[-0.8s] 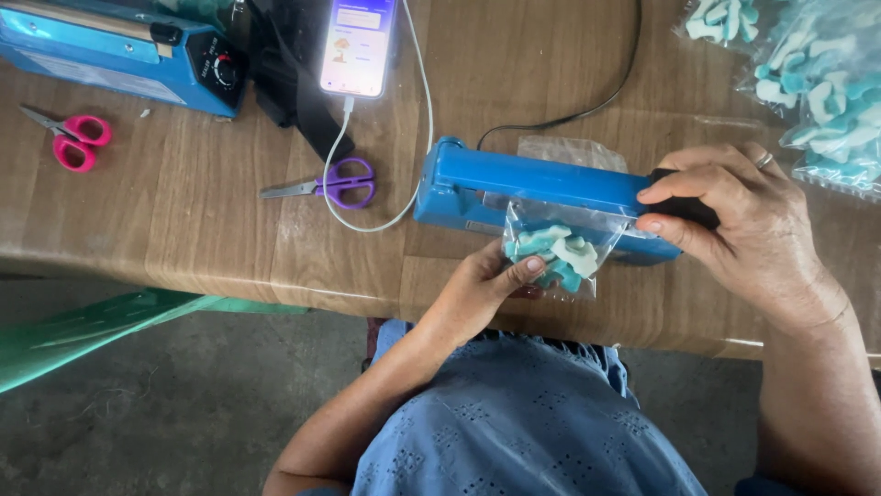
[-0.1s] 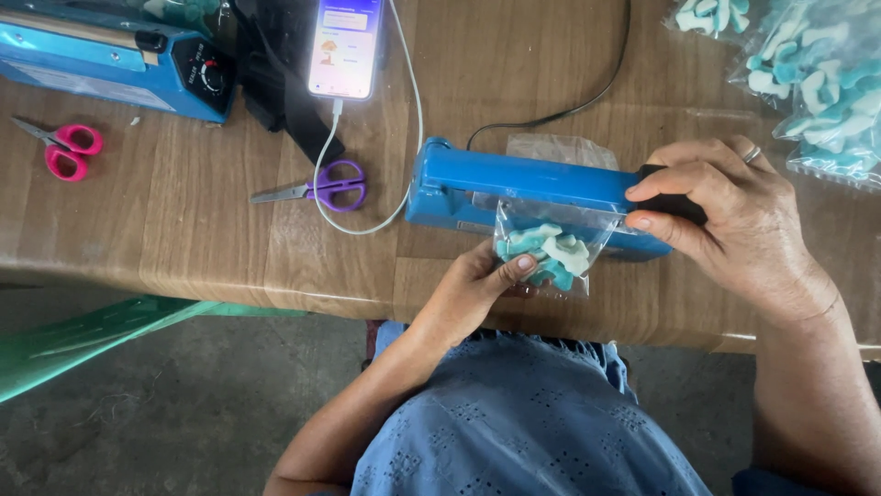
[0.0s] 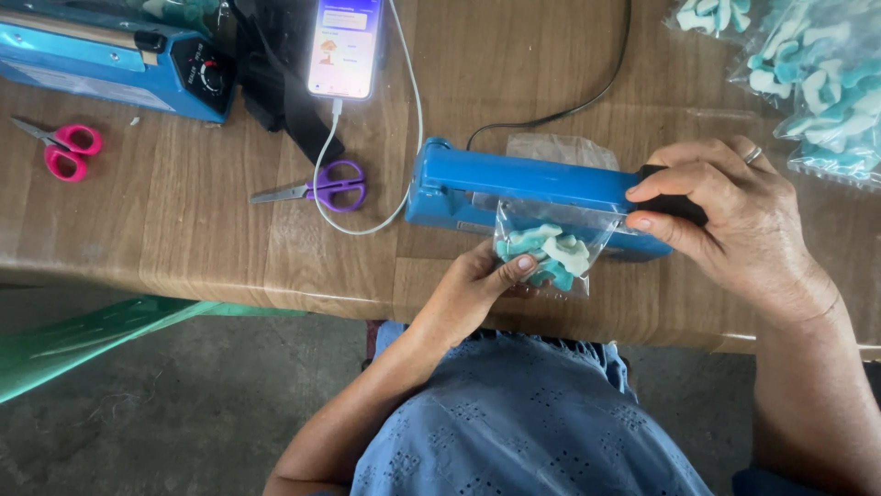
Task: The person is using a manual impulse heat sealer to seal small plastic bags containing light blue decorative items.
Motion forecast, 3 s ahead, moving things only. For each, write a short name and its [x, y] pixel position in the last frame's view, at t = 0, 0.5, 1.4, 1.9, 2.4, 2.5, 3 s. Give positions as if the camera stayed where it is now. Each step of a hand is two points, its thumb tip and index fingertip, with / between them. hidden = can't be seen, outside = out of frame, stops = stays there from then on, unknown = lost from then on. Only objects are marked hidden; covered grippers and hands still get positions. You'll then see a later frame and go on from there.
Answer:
blue heat sealer arm with black handle: [562, 183] [558, 182] [575, 156] [278, 67] stops
right hand: [633, 219]/[641, 190] [634, 217]/[643, 190] [712, 166]/[692, 60] [502, 100]/[491, 9] [521, 110]/[521, 49] [514, 118]/[515, 62] [475, 101]/[436, 40]

